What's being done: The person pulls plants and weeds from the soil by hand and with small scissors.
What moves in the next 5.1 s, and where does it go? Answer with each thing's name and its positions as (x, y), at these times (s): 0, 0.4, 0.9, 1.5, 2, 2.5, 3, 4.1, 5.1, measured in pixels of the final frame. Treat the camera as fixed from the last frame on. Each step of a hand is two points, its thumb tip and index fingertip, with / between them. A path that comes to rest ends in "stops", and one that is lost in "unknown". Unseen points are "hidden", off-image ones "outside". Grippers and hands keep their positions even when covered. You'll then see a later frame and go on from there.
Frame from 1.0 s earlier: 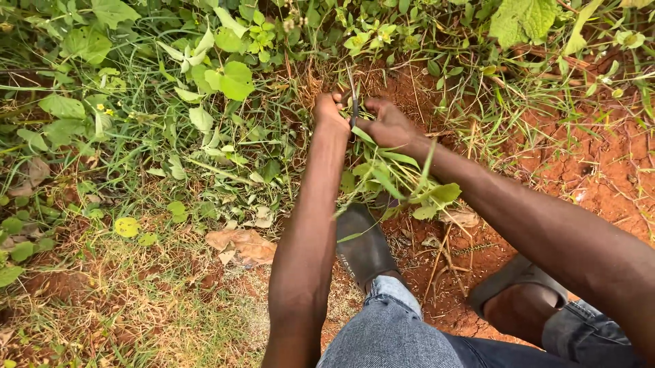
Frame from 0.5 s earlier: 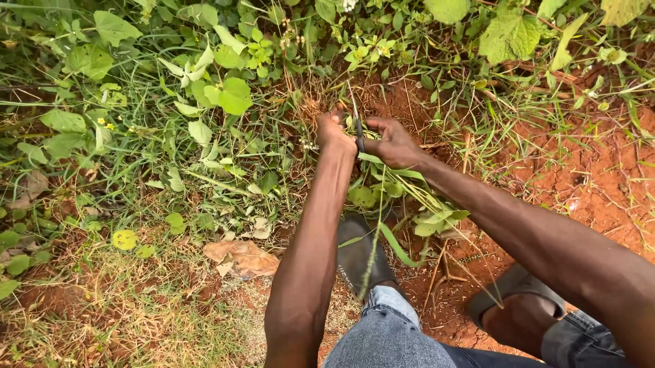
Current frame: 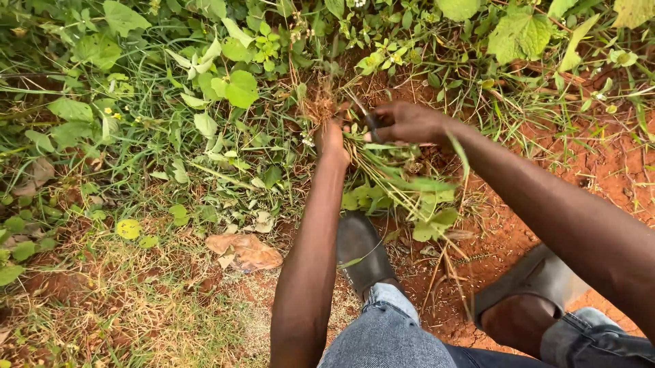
small black-handled scissors: (367, 117) (388, 94) (359, 116) (363, 117) (372, 101) (368, 116) (370, 116) (382, 127) (382, 129)
bunch of green weeds and grass: (383, 174) (383, 175) (393, 175) (399, 171) (398, 159) (395, 181) (401, 186) (423, 193) (421, 197)
left hand: (339, 116)/(347, 116) (339, 114)/(349, 107) (348, 100)/(365, 97) (351, 109)/(357, 103) (345, 90)/(351, 90) (339, 90)/(347, 91) (337, 95)/(343, 97) (377, 113)/(388, 114) (386, 124)/(391, 126)
right hand: (369, 140)/(369, 134) (387, 114)/(388, 114) (351, 141)/(364, 110) (358, 136)/(356, 126) (363, 115)/(365, 116) (361, 135)/(371, 114) (363, 137)/(373, 116) (381, 151)/(382, 126) (380, 147)/(389, 126)

